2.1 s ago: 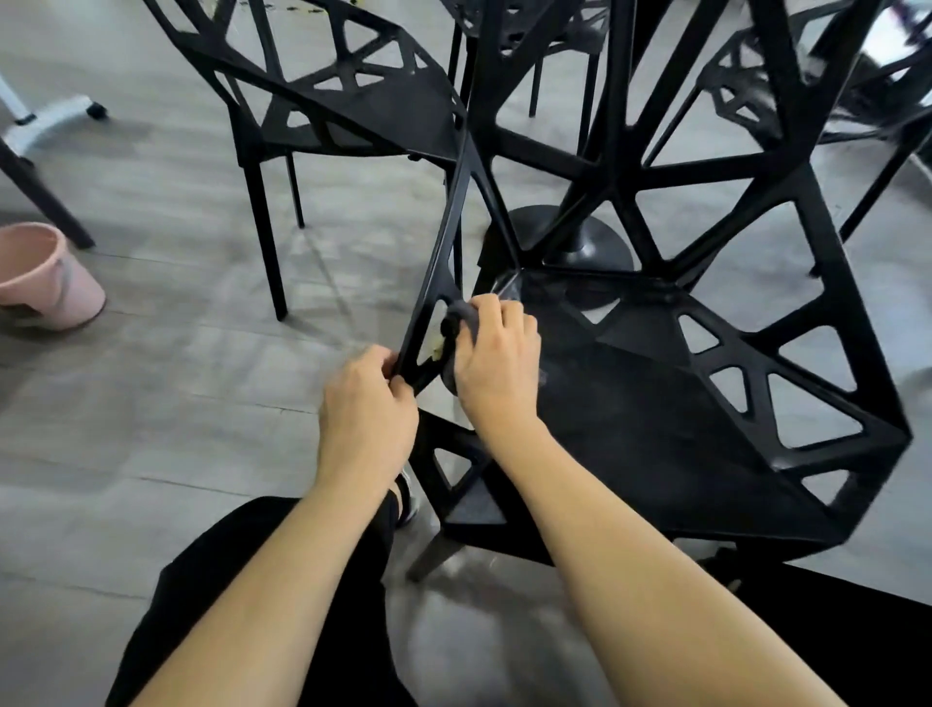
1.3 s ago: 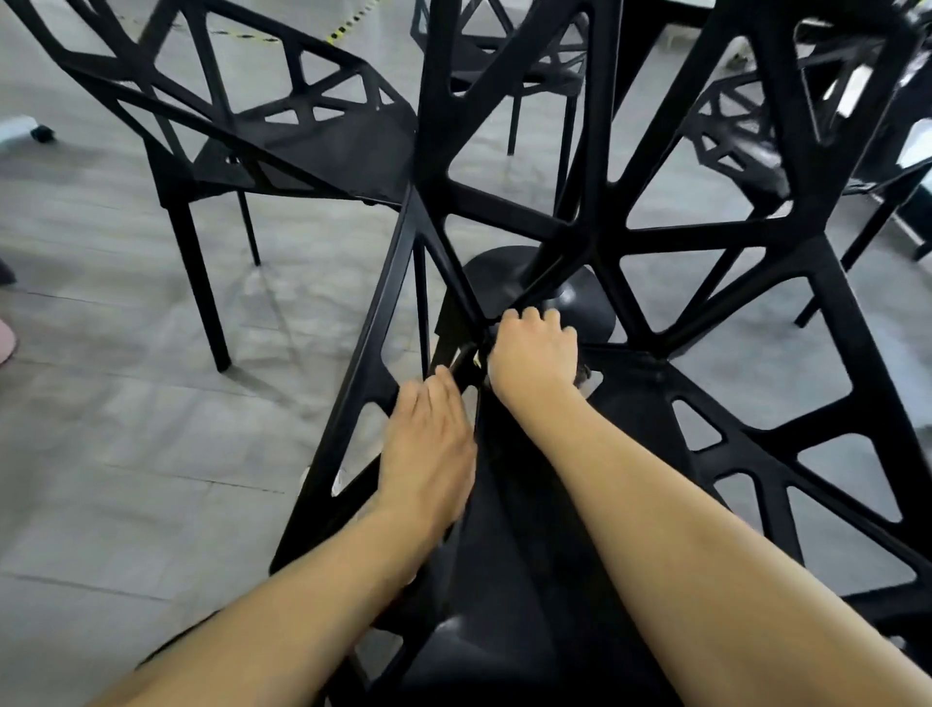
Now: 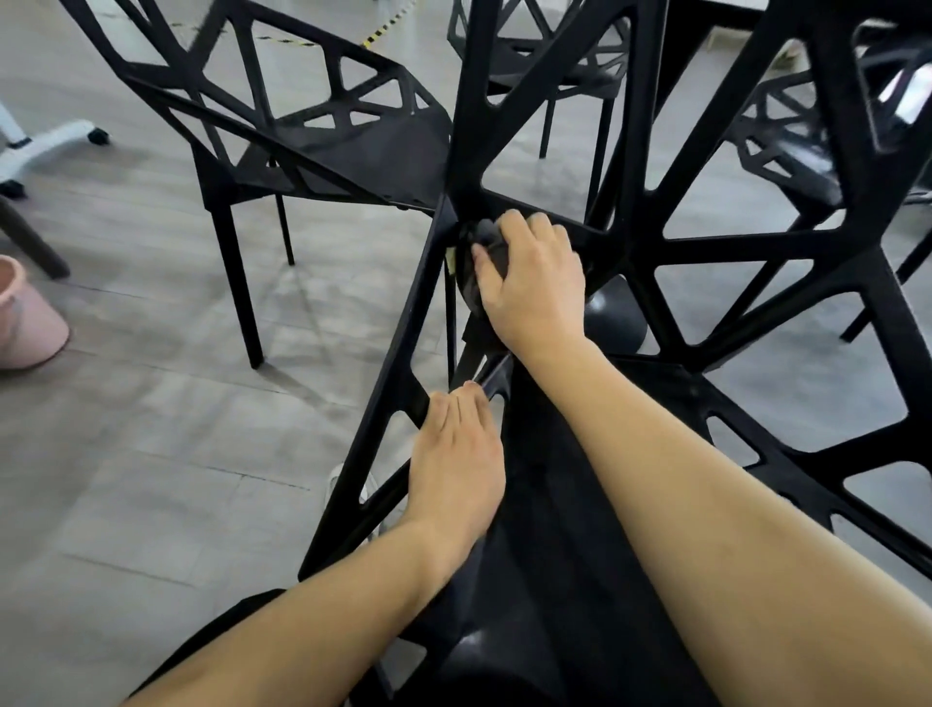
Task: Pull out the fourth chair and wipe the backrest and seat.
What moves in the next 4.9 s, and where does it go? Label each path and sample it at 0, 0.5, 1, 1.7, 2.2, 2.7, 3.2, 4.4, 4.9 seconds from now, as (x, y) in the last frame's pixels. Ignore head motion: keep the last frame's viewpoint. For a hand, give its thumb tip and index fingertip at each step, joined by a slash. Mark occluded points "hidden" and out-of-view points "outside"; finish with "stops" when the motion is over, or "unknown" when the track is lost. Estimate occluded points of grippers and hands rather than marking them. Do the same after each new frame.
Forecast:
dark gray rag: (489, 255) (481, 245) (522, 376) (522, 303) (497, 481) (519, 497) (658, 423) (665, 386) (585, 586)
left hand: (477, 432)/(460, 390) (479, 427)/(459, 395) (424, 382)/(442, 320) (377, 373)/(391, 356) (381, 376)/(381, 341) (454, 439)/(441, 390) (537, 497)/(523, 440) (555, 475)/(557, 422) (522, 485)/(522, 462)
right hand: (479, 249)/(499, 240) (475, 253)/(490, 233) (520, 380)/(521, 355) (522, 315)/(525, 288) (506, 502)/(490, 462) (532, 513)/(517, 471) (679, 438)/(688, 420) (670, 383)/(668, 377) (594, 594)/(592, 568)

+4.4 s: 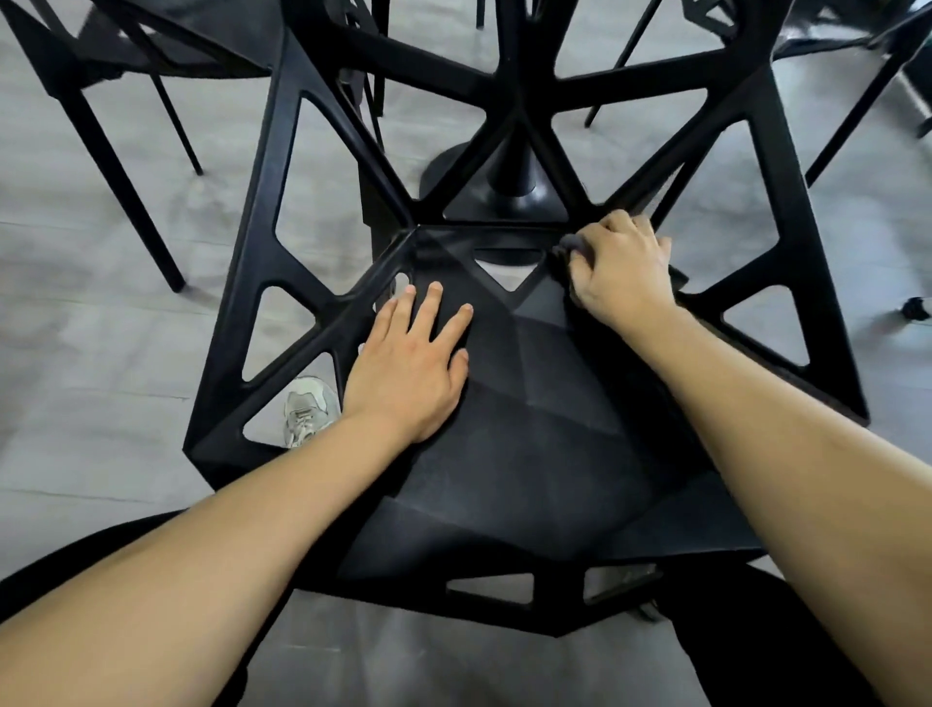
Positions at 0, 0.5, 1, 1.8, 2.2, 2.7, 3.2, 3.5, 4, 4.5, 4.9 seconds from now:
dark gray rag: (575, 255) (484, 440) (454, 522) (549, 515) (553, 435) (537, 294) (473, 211) (469, 223) outside (544, 255) (521, 288)
left hand: (462, 348)/(464, 298) (429, 360)/(431, 341) (372, 483)/(408, 447) (447, 529)/(435, 449) (450, 516)/(437, 454) (453, 371)/(449, 326) (462, 343)/(455, 292) (463, 346)/(456, 298) (465, 346)/(460, 298) (467, 341)/(461, 295) (456, 335)/(455, 288)
right hand: (578, 250)/(580, 246) (489, 444)/(492, 424) (467, 545)/(473, 505) (560, 532)/(566, 490) (562, 432)/(569, 404) (542, 307)/(551, 278) (477, 204)/(486, 196) (467, 220)/(473, 210) outside (554, 262)/(560, 244) (536, 297)/(529, 274)

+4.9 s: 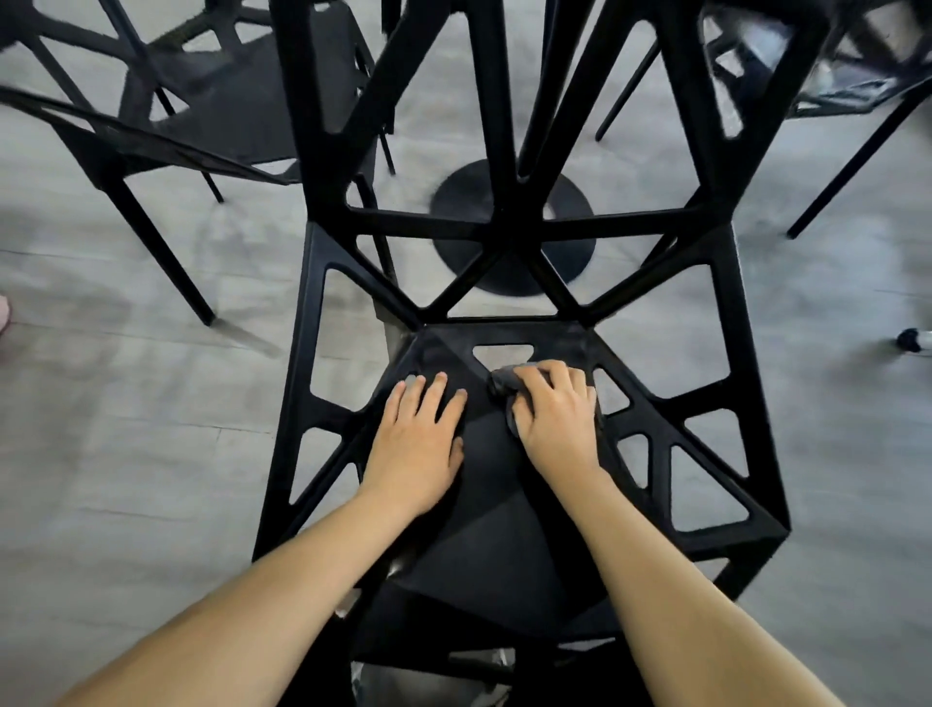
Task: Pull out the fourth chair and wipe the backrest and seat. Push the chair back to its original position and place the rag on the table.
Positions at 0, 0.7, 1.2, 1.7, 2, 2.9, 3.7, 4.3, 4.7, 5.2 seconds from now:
black geometric lattice chair: (507, 335) (507, 335) (507, 335) (507, 335) (507, 335) (522, 355) (463, 441) (446, 444) (462, 442) (532, 416)
dark gray rag: (513, 391) (878, 199) outside hidden hidden outside (143, 114) outside outside outside
left hand: (455, 439)/(456, 392) (598, 257)/(579, 150) unknown
right hand: (524, 401)/(520, 378) (912, 226)/(917, 121) outside unknown

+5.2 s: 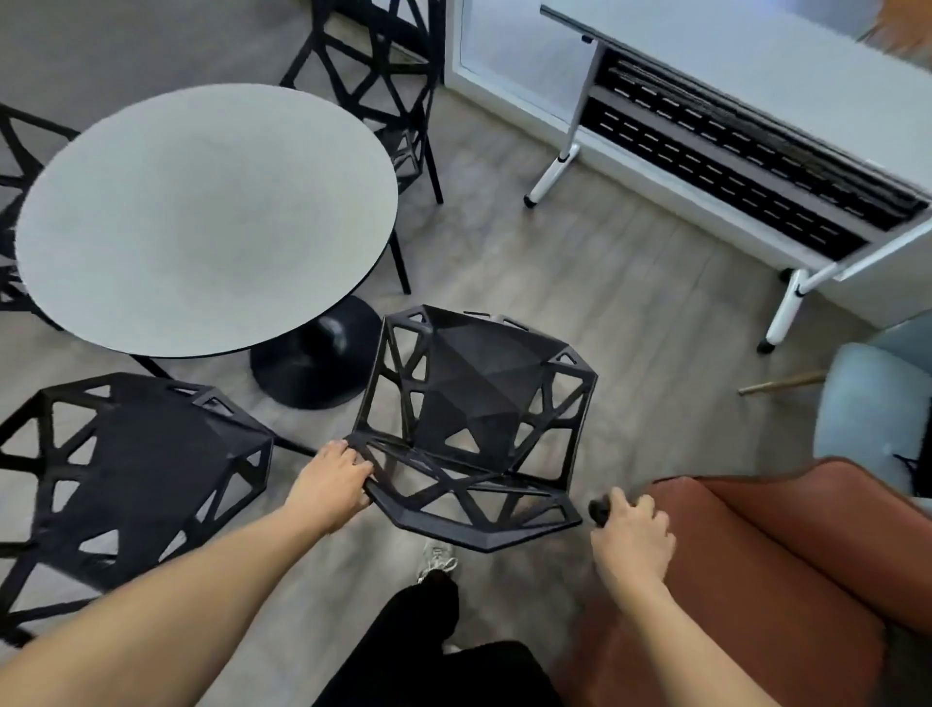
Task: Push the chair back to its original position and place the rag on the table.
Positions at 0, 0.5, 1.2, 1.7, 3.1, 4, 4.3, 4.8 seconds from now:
black geometric lattice chair: (469, 430) (468, 428) (489, 430) (508, 411) (517, 338) (536, 331) stops
dark gray rag: (601, 512) (595, 543) (637, 541) (686, 442) (677, 298) (310, 403) (205, 397) (165, 284)
left hand: (368, 495)/(366, 473) (353, 502)/(356, 485) (432, 578)/(436, 565) (530, 531)/(533, 522) (611, 369)/(598, 365) (279, 400)/(265, 388) (144, 405)/(124, 371) (121, 295)/(133, 294)
right hand: (600, 532)/(610, 506) (574, 519)/(582, 523) (620, 494)/(632, 503) (674, 409)/(675, 412) (664, 295)/(666, 279) (342, 379)/(334, 352) (220, 368)/(241, 332) (206, 257)/(189, 251)

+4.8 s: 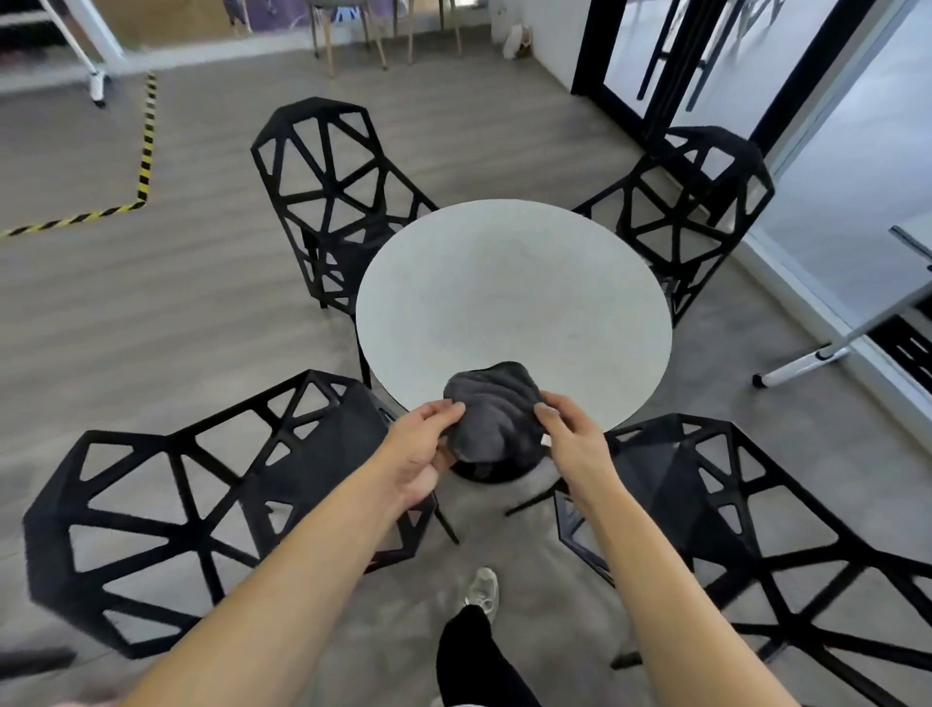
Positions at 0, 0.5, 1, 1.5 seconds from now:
dark gray rag: (494, 414) (480, 370) stops
left hand: (463, 411)/(465, 406) (451, 363)/(460, 361) (444, 368)/(455, 343) (462, 394)/(464, 361)
right hand: (534, 406)/(526, 397) (501, 367)/(505, 360) (491, 377)/(500, 357) (487, 387)/(498, 372)

